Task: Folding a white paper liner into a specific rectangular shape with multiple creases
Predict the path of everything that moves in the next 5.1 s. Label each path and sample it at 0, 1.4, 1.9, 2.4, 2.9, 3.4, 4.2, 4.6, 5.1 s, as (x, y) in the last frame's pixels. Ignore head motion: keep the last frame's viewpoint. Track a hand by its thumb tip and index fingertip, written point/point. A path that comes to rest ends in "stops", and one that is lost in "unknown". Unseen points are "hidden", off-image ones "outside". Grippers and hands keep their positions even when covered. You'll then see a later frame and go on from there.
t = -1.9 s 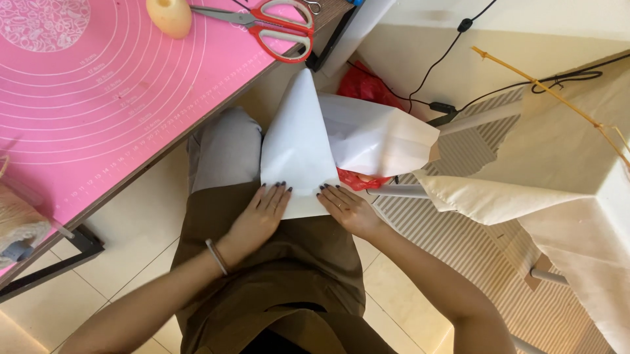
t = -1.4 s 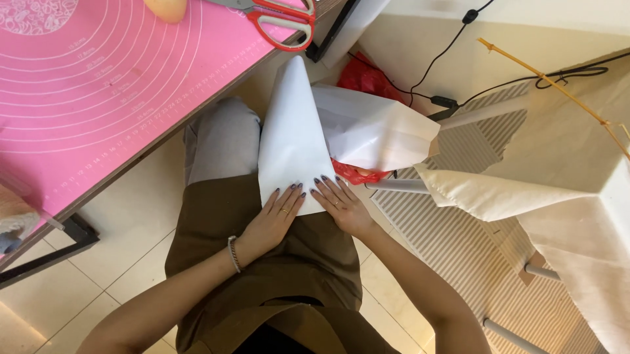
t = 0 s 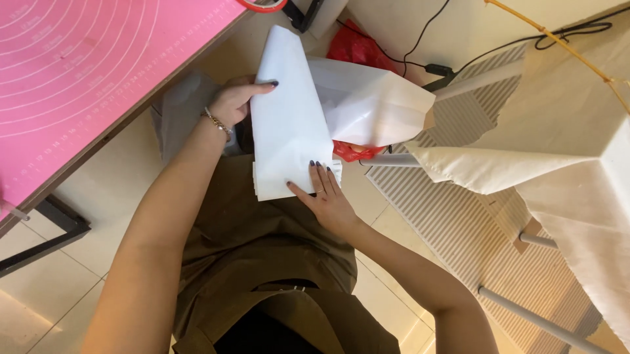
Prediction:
white paper liner: (291, 126) (313, 112) (317, 230) (317, 207) (318, 182) (307, 172) (320, 154) (318, 154) (311, 158)
left hand: (273, 88)/(267, 79) (321, 55)/(329, 43) (283, 322)/(331, 317) (267, 197)/(266, 179) (273, 153)/(269, 144) (281, 151)/(275, 146) (275, 169)/(277, 151) (277, 166)/(278, 148) (274, 166)/(272, 147)
right hand: (304, 193)/(290, 179) (303, 207)/(286, 187) (305, 200)/(290, 191) (325, 203)/(317, 199) (350, 195)/(344, 195) (324, 153)/(309, 136) (279, 181)/(282, 148) (285, 181)/(284, 147) (292, 153)/(287, 131)

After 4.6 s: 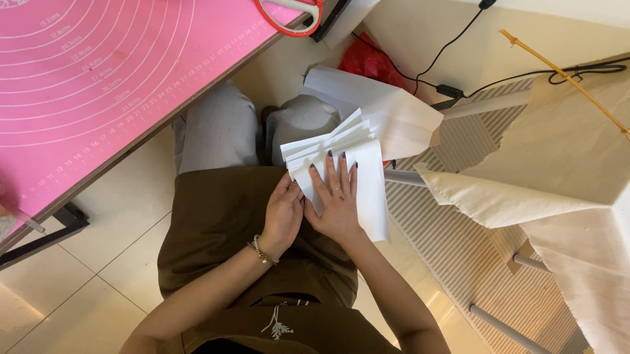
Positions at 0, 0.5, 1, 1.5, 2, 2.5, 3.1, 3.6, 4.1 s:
left hand: (298, 183)/(298, 164) (294, 183)/(292, 162) (296, 183)/(296, 165) (292, 171)/(296, 171) (293, 166)/(299, 168) (295, 165)/(300, 165) (294, 167)/(303, 170) (291, 183)/(302, 165) (300, 180)/(304, 168)
right hand: (304, 198)/(308, 166) (315, 173)/(312, 150) (309, 189)/(307, 164) (310, 194)/(310, 173) (308, 199)/(316, 177) (307, 198)/(312, 179) (302, 202)/(303, 184) stops

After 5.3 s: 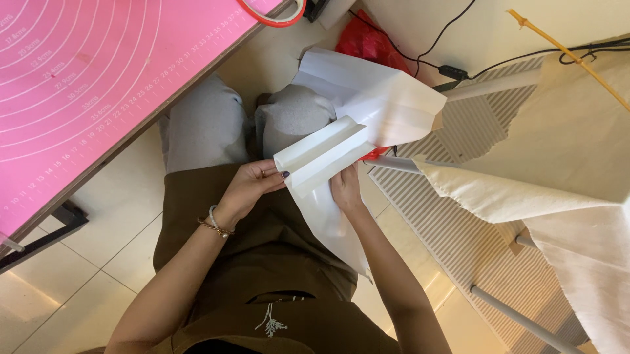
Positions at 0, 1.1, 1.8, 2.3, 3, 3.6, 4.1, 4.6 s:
white paper liner: (320, 187) (329, 187) (337, 189) (348, 185) (329, 176) (373, 179) (334, 131) (312, 119)
left hand: (285, 177)/(288, 161) (286, 181)/(285, 159) (272, 185)/(291, 181) (312, 183)/(308, 184) (283, 155)/(289, 147) (286, 172)/(279, 171) (286, 178)/(277, 184) (275, 165)/(274, 160)
right hand: (322, 169)/(324, 149) (338, 159)/(341, 144) (361, 151)/(364, 137) (361, 152)/(365, 144) (288, 281)/(290, 257) (433, 175)/(406, 146) (310, 91)/(304, 71) (350, 194)/(354, 167)

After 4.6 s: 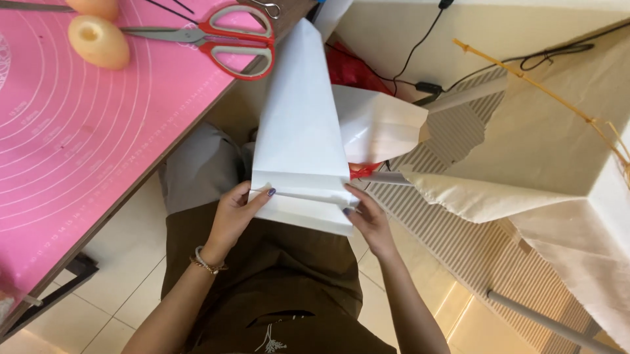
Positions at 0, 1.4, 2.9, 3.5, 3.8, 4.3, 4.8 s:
white paper liner: (300, 148) (294, 187) (291, 178) stops
left hand: (271, 194)/(269, 189) (264, 211)/(267, 196) (269, 207)/(258, 183) (270, 204)/(270, 189) (259, 196)/(262, 172) (266, 208)/(269, 188) (264, 207)/(266, 188)
right hand: (345, 212)/(346, 186) (327, 221)/(326, 196) (325, 197)/(338, 166) (324, 198)/(336, 165) (332, 193)/(349, 159) (329, 207)/(326, 188) (326, 213)/(325, 190)

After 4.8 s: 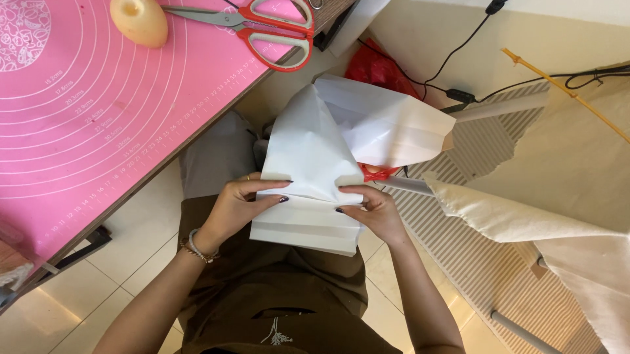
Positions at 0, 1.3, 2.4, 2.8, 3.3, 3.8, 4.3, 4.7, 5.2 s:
left hand: (282, 201)/(286, 183) (280, 195)/(282, 178) (282, 194)/(279, 183) (286, 194)/(283, 182) (282, 196)/(279, 187) (278, 191)/(274, 185) (287, 186)/(282, 177) (289, 184)/(282, 172) (286, 182)/(270, 165)
right hand: (342, 213)/(344, 190) (344, 198)/(346, 187) (350, 197)/(352, 188) (351, 197)/(354, 192) (341, 201)/(344, 194) (341, 206)/(344, 204) (340, 204)/(345, 199) stops

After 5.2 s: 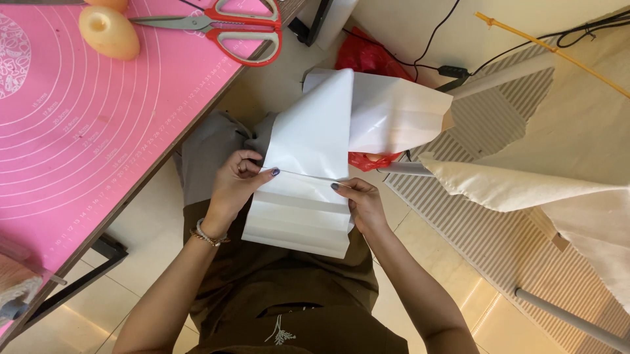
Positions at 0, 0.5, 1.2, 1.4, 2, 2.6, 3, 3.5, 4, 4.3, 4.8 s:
left hand: (275, 173)/(258, 159) (271, 181)/(247, 155) (267, 176)/(251, 164) (269, 175)/(253, 162) (264, 171)/(244, 160) (263, 175)/(262, 166) (263, 167)/(260, 159) (258, 174)/(258, 171) (260, 177)/(258, 172) (261, 173)/(259, 170) (267, 166)/(262, 163)
right hand: (333, 188)/(338, 185) (339, 185)/(352, 182) (330, 178)/(337, 170) (330, 179)/(338, 171) (332, 182)/(349, 153) (333, 186)/(337, 182) (332, 185)/(333, 183) (332, 186)/(333, 183) (331, 187)/(333, 183) (331, 188)/(333, 185) (327, 193)/(336, 189)

